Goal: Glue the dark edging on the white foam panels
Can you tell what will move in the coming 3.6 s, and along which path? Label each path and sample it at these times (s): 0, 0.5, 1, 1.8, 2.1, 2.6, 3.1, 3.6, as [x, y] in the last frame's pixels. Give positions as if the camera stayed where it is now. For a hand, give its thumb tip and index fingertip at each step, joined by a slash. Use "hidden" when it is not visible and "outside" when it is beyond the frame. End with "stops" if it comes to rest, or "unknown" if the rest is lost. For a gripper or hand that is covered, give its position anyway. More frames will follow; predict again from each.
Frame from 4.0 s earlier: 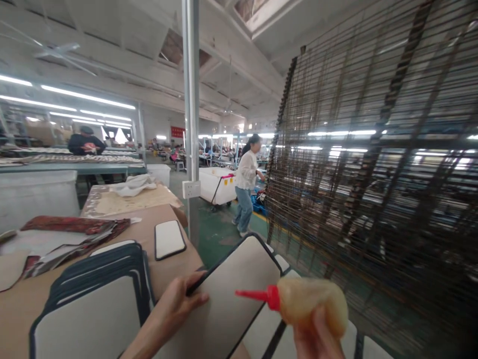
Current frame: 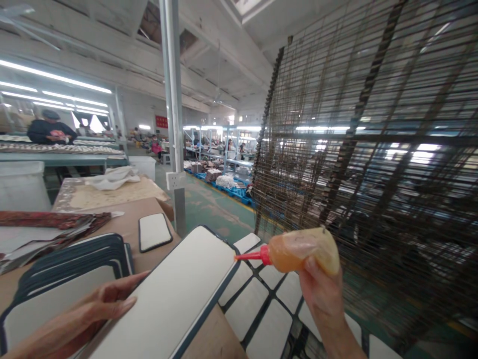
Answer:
glue bottle with red nozzle: [299, 250] [295, 252] [287, 257] [282, 270] [280, 274] [275, 280] [270, 290] [267, 299]
white foam panel with dark edging: hidden hidden [176, 303] [172, 311] [173, 311] [180, 304] [181, 293] [181, 284]
right hand: [307, 252]/[314, 234] [302, 253]/[308, 239] [294, 259]/[299, 242] [289, 270]/[294, 251] [287, 274]/[293, 252] [283, 277]/[286, 253] [277, 288]/[282, 263] [273, 302]/[277, 277]

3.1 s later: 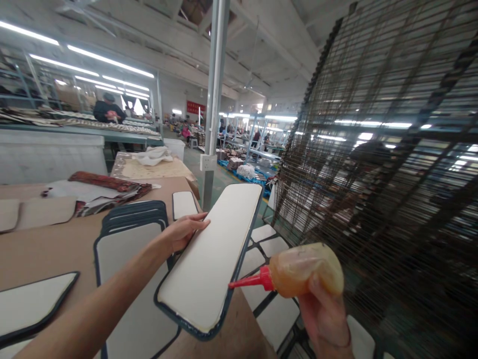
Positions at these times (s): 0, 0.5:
right hand: [312, 270]/[316, 251] [306, 281]/[308, 262]

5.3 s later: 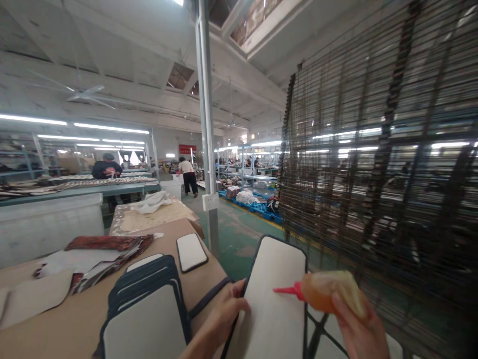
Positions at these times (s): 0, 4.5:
white foam panel with dark edging: [270, 304] outside
white foam panel with dark edging: [144, 327] outside
left hand: [247, 313]/[263, 283] outside/[142, 354]

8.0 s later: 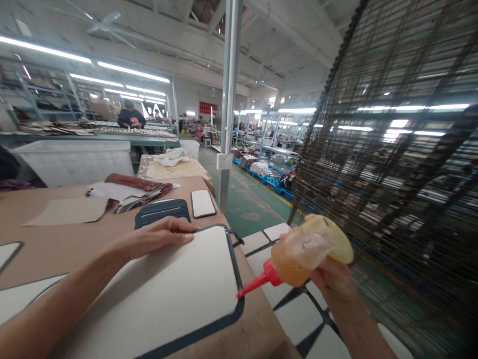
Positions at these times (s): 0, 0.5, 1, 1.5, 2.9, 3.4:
glue bottle with red nozzle: [307, 250] [302, 245] [289, 231] [270, 230] [254, 262] [255, 274]
white foam panel with dark edging: [155, 297] [160, 280] [176, 270] [171, 272] [154, 292] [160, 284]
left hand: [198, 239]/[208, 239] [188, 231]/[198, 224] [183, 232]/[188, 230] [173, 230]/[173, 234] [176, 219]/[171, 220] [178, 208]/[175, 210]
right hand: [313, 250]/[306, 213] [308, 245]/[317, 222] [294, 232]/[305, 217] [274, 228]/[286, 213] [259, 263]/[272, 231] [261, 276]/[272, 239]

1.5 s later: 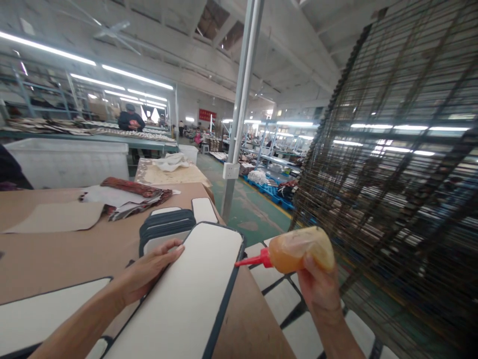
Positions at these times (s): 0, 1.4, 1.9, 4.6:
glue bottle with red nozzle: [298, 250] [292, 291] [298, 307] [341, 317]
white foam panel with dark edging: [187, 297] [167, 321] [173, 311] hidden
left hand: [189, 247]/[187, 250] [191, 233]/[185, 235] [193, 222]/[189, 224] unknown
right hand: [305, 250]/[312, 232] [302, 294]/[305, 254] [310, 311]/[310, 264] [360, 321]/[364, 293]

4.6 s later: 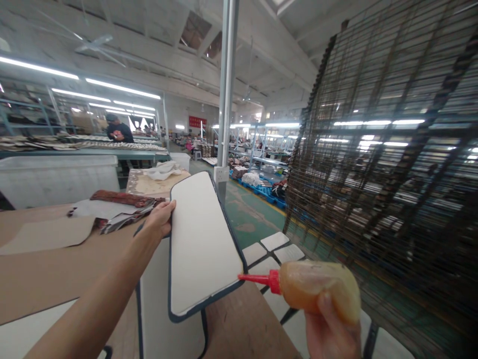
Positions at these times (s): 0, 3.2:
glue bottle with red nozzle: [314, 287] [311, 221]
right hand: [326, 286]/[333, 266] [320, 219]/[314, 204]

